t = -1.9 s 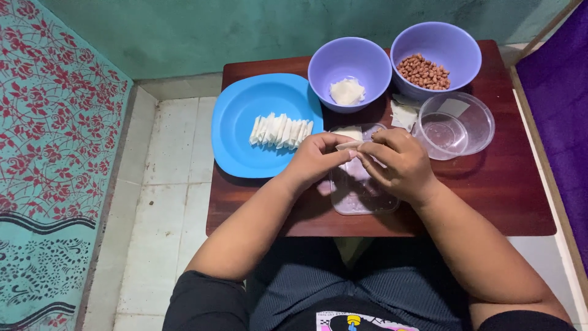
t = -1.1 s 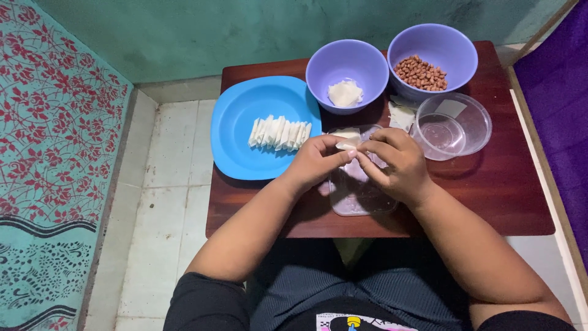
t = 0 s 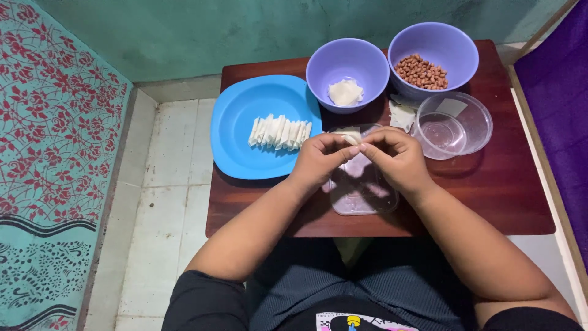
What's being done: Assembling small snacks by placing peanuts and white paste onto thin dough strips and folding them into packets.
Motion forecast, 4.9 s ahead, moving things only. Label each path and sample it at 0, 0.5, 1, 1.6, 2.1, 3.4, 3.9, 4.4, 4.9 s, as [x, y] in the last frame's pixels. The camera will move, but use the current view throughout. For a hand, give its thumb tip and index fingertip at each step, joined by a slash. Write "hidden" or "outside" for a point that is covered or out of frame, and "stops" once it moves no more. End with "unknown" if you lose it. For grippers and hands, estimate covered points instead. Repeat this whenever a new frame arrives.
thin white dough wrapper: [352, 141] [350, 139] [352, 138] [354, 139] [355, 140] [355, 144] [362, 149] [362, 143] [358, 144]
right hand: [360, 149]/[360, 146] [433, 108]/[443, 115] [381, 153]/[378, 142] [367, 160]/[365, 133] [360, 158]/[363, 124] [359, 148]/[360, 142] [364, 150]/[363, 146] [364, 151]/[364, 149] [363, 151]/[361, 152]

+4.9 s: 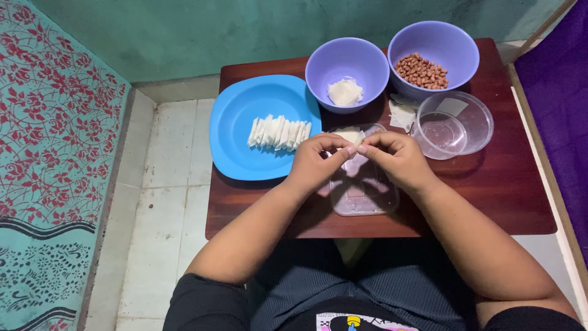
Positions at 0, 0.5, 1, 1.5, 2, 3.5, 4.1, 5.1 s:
thin white dough wrapper: [357, 144] [356, 144] [302, 114] hidden hidden hidden hidden hidden
left hand: [350, 153]/[351, 148] [351, 152]/[350, 147] [300, 125]/[299, 121] [284, 133]/[284, 134] [287, 132]/[283, 138] [341, 155]/[341, 145] [343, 153]/[344, 146] [347, 149]/[348, 128]
right hand: [362, 151]/[360, 152] [361, 151]/[358, 149] [356, 154]/[354, 147] [354, 155]/[352, 147] [354, 154]/[353, 146] [357, 147]/[357, 145] [354, 147]/[357, 145] [363, 134]/[362, 139]

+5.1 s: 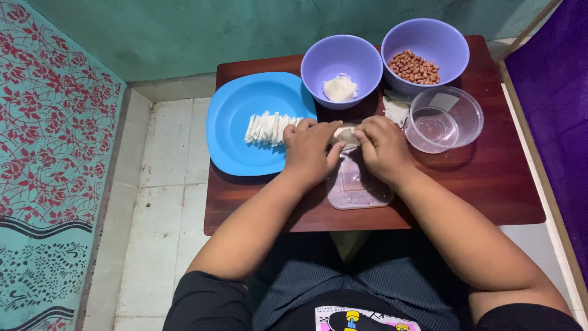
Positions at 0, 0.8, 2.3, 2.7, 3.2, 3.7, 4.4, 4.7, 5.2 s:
left hand: [341, 145]/[341, 125] [346, 139]/[344, 137] [338, 136]/[337, 123] [340, 139]/[341, 131] [346, 143]/[348, 137] [343, 142]/[346, 136] [344, 148]/[346, 139] stops
right hand: [357, 131]/[356, 136] [355, 142]/[351, 140] [373, 146]/[376, 145] [373, 146]/[377, 145] [355, 144]/[355, 144] [357, 142]/[355, 142] [354, 146]/[354, 148] stops

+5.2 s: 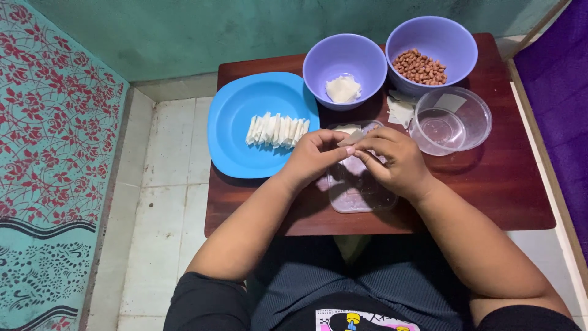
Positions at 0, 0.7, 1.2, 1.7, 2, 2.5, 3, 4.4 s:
left hand: [351, 153]/[352, 141] [347, 149]/[352, 139] [348, 151]/[351, 144] [351, 161]/[351, 146] [348, 157]/[350, 150] [347, 153]/[350, 145] [348, 156]/[351, 145] [348, 141]/[349, 137]
right hand: [354, 148]/[353, 149] [358, 143]/[356, 152] [355, 144]/[357, 147] [360, 143]/[364, 146] [361, 142]/[362, 144] [357, 144]/[358, 148] [355, 144]/[360, 134] [395, 119]/[402, 121]

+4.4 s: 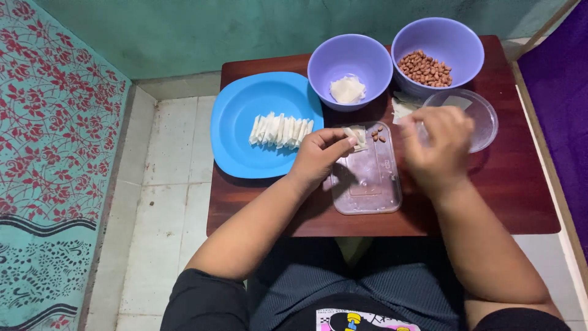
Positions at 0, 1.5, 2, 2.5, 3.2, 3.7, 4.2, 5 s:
thin white dough wrapper: [352, 136] [354, 138] [355, 140] [352, 140] [357, 142] [358, 143] [352, 136] [275, 127]
left hand: [353, 141]/[353, 138] [352, 144]/[353, 142] [353, 143]/[353, 142] [357, 150]/[354, 133] [351, 146]/[351, 138] [355, 151]/[352, 140] [349, 145]/[348, 135] [281, 132]/[281, 132]
right hand: [400, 120]/[408, 122] [358, 164]/[360, 130] [355, 150]/[363, 133] [360, 144]/[360, 140] [361, 143]/[372, 135] [358, 146]/[365, 146] [356, 148]/[354, 141] [354, 148]/[353, 140]

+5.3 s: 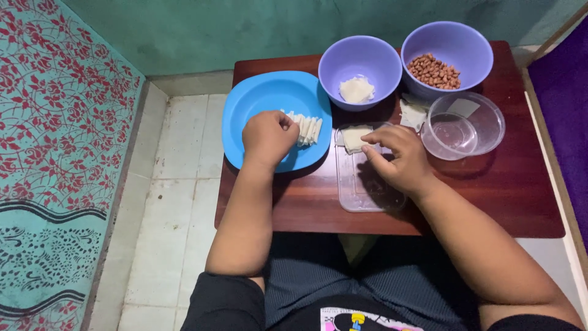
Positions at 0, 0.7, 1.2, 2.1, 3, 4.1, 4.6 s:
thin white dough wrapper: [356, 137] [356, 137] [356, 137] [357, 135] [367, 134] [368, 142] [368, 141]
left hand: [291, 128]/[290, 133] [289, 129]/[288, 132] [299, 118]/[292, 120] [345, 133]/[347, 126] [367, 142]/[363, 125] [369, 153]/[369, 132] [360, 156]/[365, 144]
right hand: [363, 145]/[363, 138] [363, 146]/[363, 138] [368, 147]/[367, 137] [365, 139]/[364, 135] [380, 133]/[374, 134] [374, 149]/[370, 140] [377, 148]/[384, 114]

